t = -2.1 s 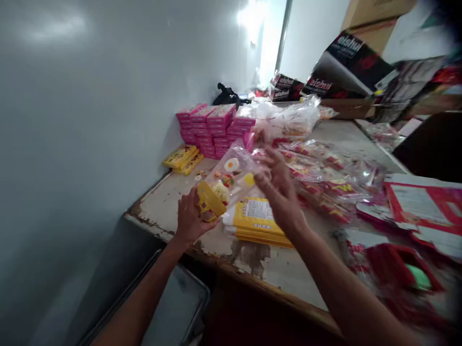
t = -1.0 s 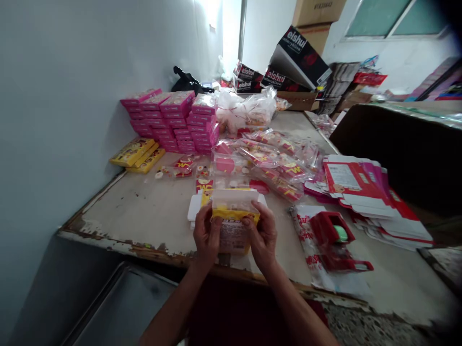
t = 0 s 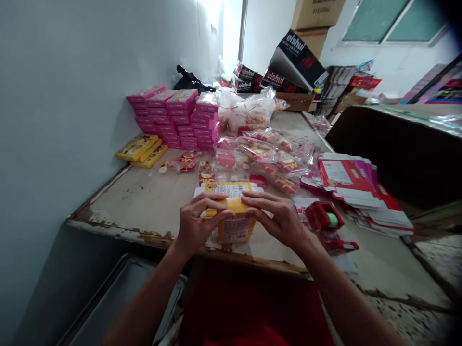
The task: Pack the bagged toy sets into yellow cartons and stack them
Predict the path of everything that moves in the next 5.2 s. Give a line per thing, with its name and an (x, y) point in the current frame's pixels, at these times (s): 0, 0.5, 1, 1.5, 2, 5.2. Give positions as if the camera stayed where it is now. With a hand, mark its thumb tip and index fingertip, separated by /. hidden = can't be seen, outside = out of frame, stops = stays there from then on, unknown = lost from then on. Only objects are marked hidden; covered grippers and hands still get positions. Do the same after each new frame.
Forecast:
yellow carton: (235, 220) (237, 224) (236, 220) (270, 278) (277, 287) (140, 134)
left hand: (230, 214)/(225, 208) (235, 208)/(232, 204) (232, 221)/(228, 214) (268, 229)/(266, 237) (278, 243)/(274, 251) (171, 153)/(172, 155)
right hand: (248, 214)/(239, 199) (248, 206)/(242, 197) (250, 215)/(240, 207) (360, 231)/(362, 240) (348, 231)/(342, 238) (244, 245)/(247, 254)

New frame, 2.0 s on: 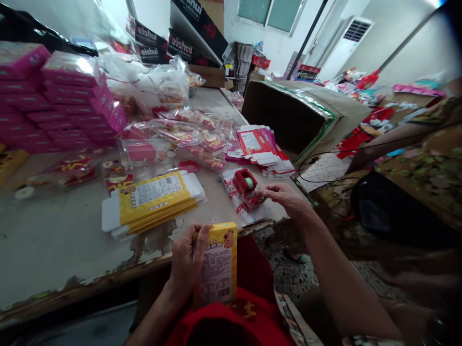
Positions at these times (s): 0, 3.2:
yellow carton: (217, 264) outside
left hand: (207, 227)/(209, 235) (14, 168)/(24, 170)
right hand: (257, 191)/(256, 197) (184, 242)/(192, 247)

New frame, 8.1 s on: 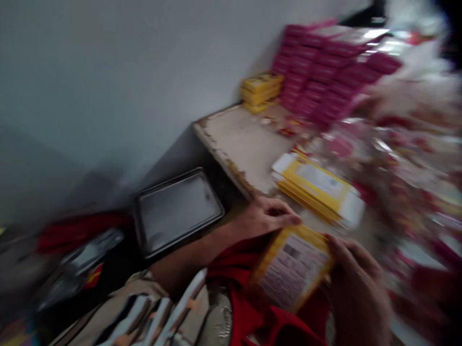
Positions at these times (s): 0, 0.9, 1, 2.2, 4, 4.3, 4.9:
yellow carton: (291, 269) (388, 304) (387, 293) (407, 333) (239, 122) (251, 116) (290, 130)
bagged toy set: hidden (341, 146) (341, 146) (341, 146) (323, 121) (371, 71) (349, 94)
left hand: (311, 224)/(300, 225) (440, 289)/(403, 268) (438, 274)/(408, 258) outside/(448, 321) (246, 131)/(249, 97) (251, 134)/(258, 96) (298, 151)/(291, 107)
right hand: (328, 239)/(320, 239) outside outside outside (322, 117)/(330, 118) (369, 74)/(359, 91) (321, 120)/(327, 123)

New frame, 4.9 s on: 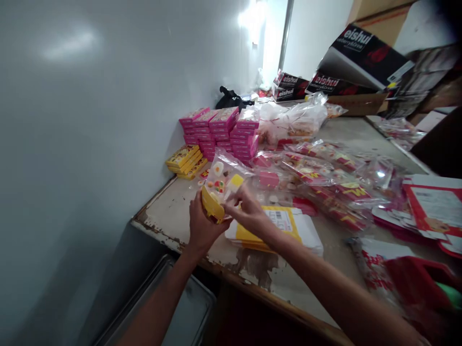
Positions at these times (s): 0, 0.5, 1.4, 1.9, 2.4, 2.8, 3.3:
yellow carton: (212, 206) (205, 212) (191, 213) (188, 219) (187, 221) (189, 222) (278, 301)
left hand: (230, 218)/(202, 189) (217, 227)/(207, 194) (183, 213)/(183, 208) (183, 216)/(181, 213) (185, 207)/(182, 206) (188, 221)/(183, 211) (255, 250)/(241, 236)
right hand: (223, 201)/(230, 197) (215, 199)/(207, 207) (205, 204)/(203, 203) (201, 209)/(191, 200) (193, 205)/(189, 202) (200, 211)/(188, 205) outside

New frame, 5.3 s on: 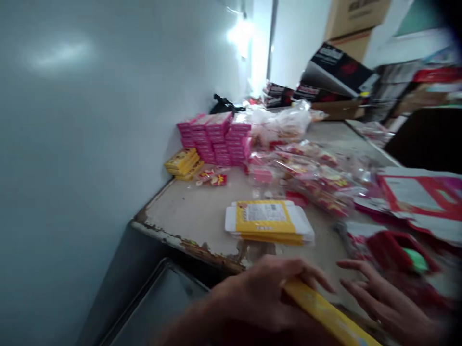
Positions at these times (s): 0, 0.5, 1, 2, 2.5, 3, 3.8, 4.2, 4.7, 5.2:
yellow carton: (328, 313) (174, 147) (179, 153) stops
yellow carton: (264, 215) (264, 215) (264, 215) (286, 213) (273, 225) (276, 231) (291, 275) (288, 256) (321, 315) (332, 337)
left hand: (327, 331)/(328, 292) (169, 156)/(170, 156) (224, 192)/(225, 186) (290, 219)/(284, 214) (290, 219)/(284, 216) (305, 220)/(289, 219) (321, 271)/(302, 258) (298, 235)/(283, 235) (289, 256)/(275, 233) (310, 264)/(305, 254)

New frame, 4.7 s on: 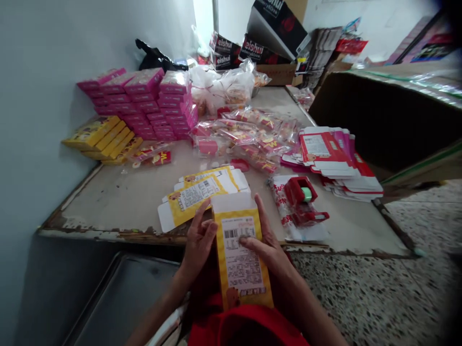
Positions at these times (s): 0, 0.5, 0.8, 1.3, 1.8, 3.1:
yellow carton: (240, 255) (250, 267) (255, 267) (255, 258) (247, 237) (281, 268)
left hand: (217, 218)/(211, 201) (237, 219)/(236, 211) (245, 221)/(246, 223) (249, 214)/(244, 220) (243, 197)/(235, 196) (310, 222)/(296, 231)
right hand: (244, 235)/(246, 202) (263, 219)/(262, 218) (268, 225)/(260, 224) (269, 224)/(268, 219) (325, 205)/(322, 197) (330, 249)/(308, 208)

